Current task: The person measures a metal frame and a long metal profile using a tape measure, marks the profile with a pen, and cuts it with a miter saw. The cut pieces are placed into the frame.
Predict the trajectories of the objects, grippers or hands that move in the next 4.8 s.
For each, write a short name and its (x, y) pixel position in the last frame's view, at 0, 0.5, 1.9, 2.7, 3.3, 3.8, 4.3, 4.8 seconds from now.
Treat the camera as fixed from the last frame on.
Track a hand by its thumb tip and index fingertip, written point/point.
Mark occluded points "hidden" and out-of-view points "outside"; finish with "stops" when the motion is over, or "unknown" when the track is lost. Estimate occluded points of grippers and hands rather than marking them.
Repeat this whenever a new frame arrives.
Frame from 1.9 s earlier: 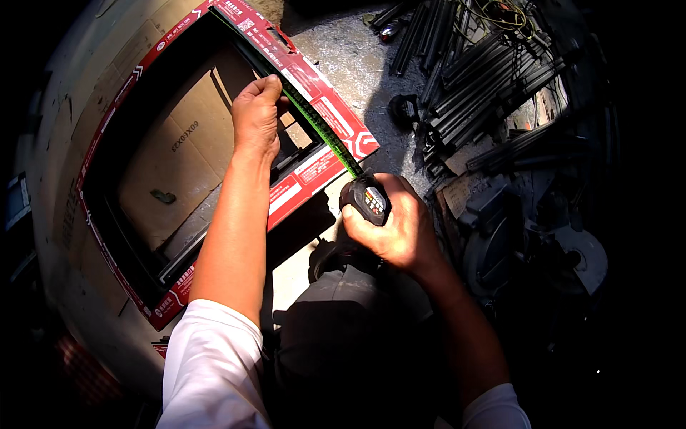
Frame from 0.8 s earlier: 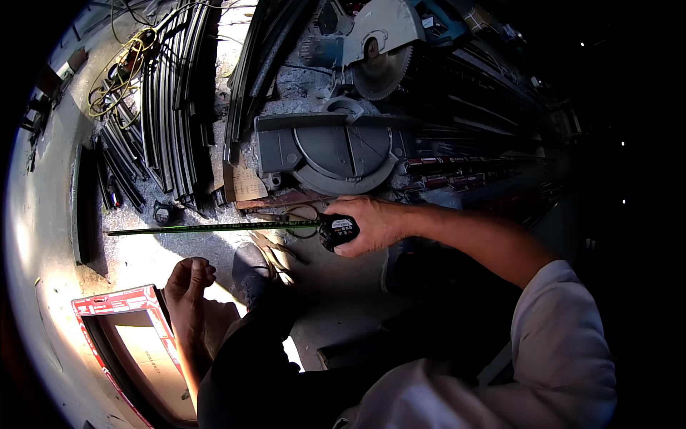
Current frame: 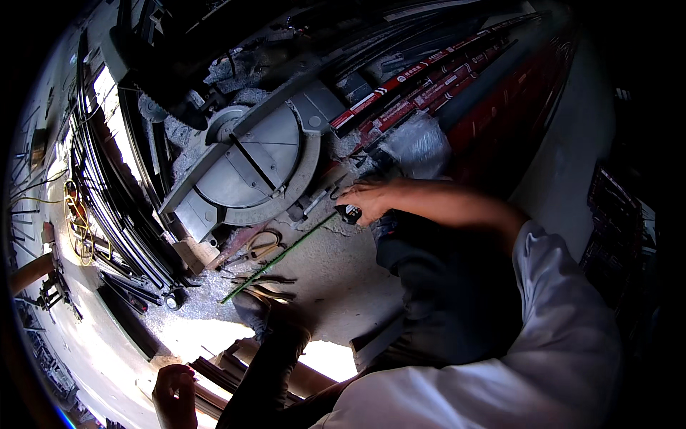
long black metal profile with red film: (413, 73) (413, 73) (427, 83) (413, 94) stops
left hand: (185, 375)/(188, 373) (236, 353)/(230, 341) (351, 172)/(341, 165) (355, 162)/(346, 144) (352, 161)/(343, 144) (350, 161)/(341, 145) (346, 156)/(342, 149) (326, 155)/(339, 163)
right hand: (359, 226)/(339, 207) (344, 170)/(351, 166) (382, 111)/(389, 114) (378, 122)/(372, 122) (377, 120)/(372, 123) (376, 120)/(372, 122) (375, 121)/(372, 122) (358, 130)/(353, 132)

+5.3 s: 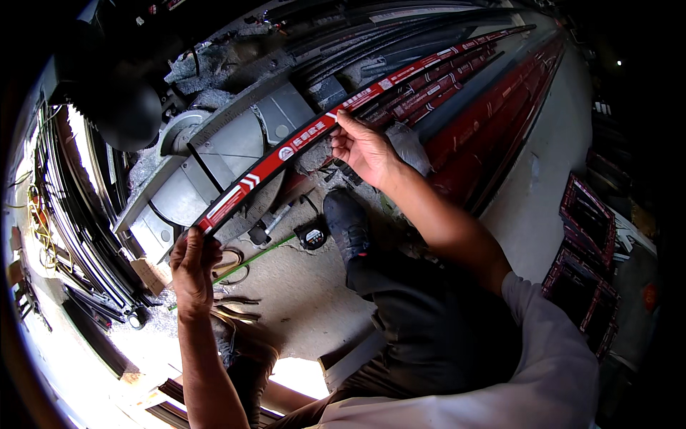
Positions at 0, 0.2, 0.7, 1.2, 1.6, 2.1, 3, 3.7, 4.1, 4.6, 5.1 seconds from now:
black tape measure with green blade: (312, 237) (312, 237) (312, 237) (312, 237) (312, 237) (312, 237) (311, 235) (323, 248) (317, 238) (272, 194) (242, 186)
long black metal profile with red film: (354, 102) (329, 106) (296, 125) (268, 143) (267, 142) (259, 148) (275, 139) (274, 139) (258, 150) (232, 175) (189, 207)
left hand: (190, 231)/(204, 232) (158, 255)/(168, 256) (142, 272)/(153, 274) (142, 266)/(153, 266) (136, 273)/(146, 271) (126, 291)/(132, 292) (120, 304)/(124, 302) (118, 300)/(127, 304) (119, 299)/(127, 303) (124, 301)/(127, 304) (143, 284)/(115, 275)
right hand: (340, 115)/(339, 121) (346, 108)/(350, 110) (349, 103)/(339, 85) (349, 101)/(338, 87) (338, 105)/(324, 90) (336, 108)/(319, 91) (323, 255)/(304, 227) (333, 264)/(311, 239) (328, 257)/(305, 230) (276, 212)/(268, 190) (242, 197)/(236, 183)

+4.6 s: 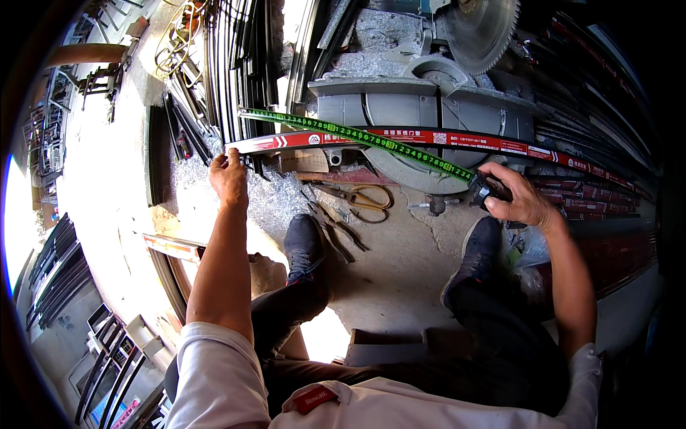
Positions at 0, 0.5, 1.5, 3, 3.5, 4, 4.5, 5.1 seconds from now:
black tape measure with green blade: (488, 190) (475, 163) (458, 151) (449, 139) stops
long black metal profile with red film: (434, 137) (428, 136) (420, 134) (462, 139) (465, 138) (481, 137) stops
left hand: (233, 147)/(230, 153) (292, 151)/(273, 119) (321, 146)/(319, 128) (317, 145)/(317, 129) (323, 150)/(322, 124) (401, 181)/(405, 136) (410, 181)/(406, 132) unknown
right hand: (491, 207)/(480, 182) (481, 174)/(463, 154) (463, 161)/(446, 143) (439, 150)/(447, 135) stops

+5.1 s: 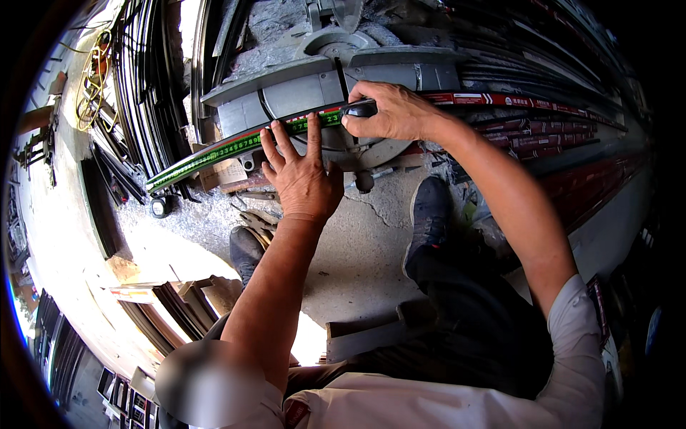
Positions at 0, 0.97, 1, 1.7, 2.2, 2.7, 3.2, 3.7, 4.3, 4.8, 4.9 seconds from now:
black tape measure with green blade: (360, 109) (360, 109) (362, 110) (365, 110) (366, 110) (367, 110) (369, 111) (368, 112) (363, 115) (345, 116) (345, 117)
white marker pen with blue end: (369, 176) (369, 176) (369, 176) (369, 176) (382, 173) (402, 164) (360, 150) (352, 142) (343, 83) (323, 95) (322, 96)
translucent pen cap: hidden hidden hidden hidden hidden (372, 169) (339, 165) stops
right hand: (347, 125)/(358, 104) (346, 122)/(365, 94) (348, 123)/(367, 94) (399, 186)/(405, 182) (372, 172)/(377, 179) (416, 153)/(420, 164) (363, 144)/(368, 145) (347, 147)/(351, 143) (338, 88)/(342, 81) (322, 106)/(320, 97) (323, 106)/(321, 98)

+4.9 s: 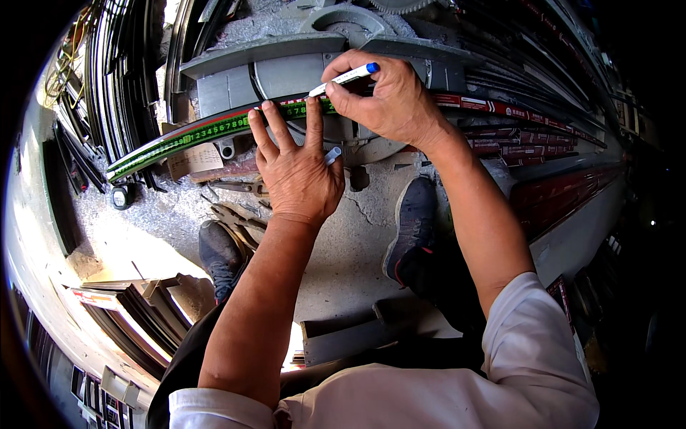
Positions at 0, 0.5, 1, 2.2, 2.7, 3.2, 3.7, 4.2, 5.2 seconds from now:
black tape measure with green blade: (348, 105) (349, 106) (348, 106) (349, 106) (348, 105) (348, 106) (349, 105) (350, 103) (372, 101)
white marker pen with blue end: (344, 78) (341, 81) (340, 82) (339, 82) (340, 81) (339, 81) (340, 79) (346, 75) (362, 135)
right hand: (332, 91)/(330, 81) (331, 92)/(329, 82) (330, 92)/(328, 83) (328, 93)/(329, 84) (330, 91)/(327, 80) (329, 90)/(328, 81) (328, 90)/(328, 80) (332, 86)/(332, 75) (344, 143)/(347, 145)

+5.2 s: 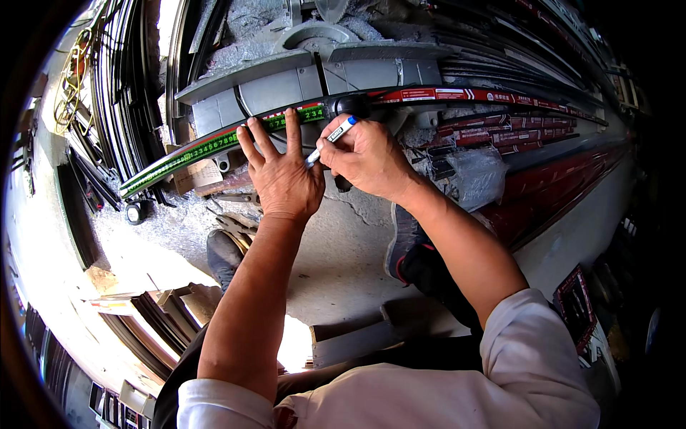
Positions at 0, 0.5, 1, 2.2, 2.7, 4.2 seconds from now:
black tape measure with green blade: (346, 106) (346, 106) (345, 113) (344, 210) (349, 212) (358, 205)
long black metal profile with red film: (375, 98) (375, 98) (375, 98) (362, 100) (349, 97) (335, 102)
white marker pen with blue end: (333, 137) (331, 140) (411, 171) (379, 181) stops
translucent pen cap: (313, 158) (312, 159) (384, 173) hidden hidden hidden
left hand: (320, 152)/(290, 110) (311, 159)/(289, 110) (313, 161)/(291, 108) (222, 160)/(204, 127) (179, 169)/(169, 132) (179, 168)/(172, 155)
right hand: (321, 146)/(325, 149) (316, 140)/(322, 155) (410, 163)/(410, 175) (339, 222)/(346, 190) (343, 223)/(347, 197) (358, 212)/(370, 187)

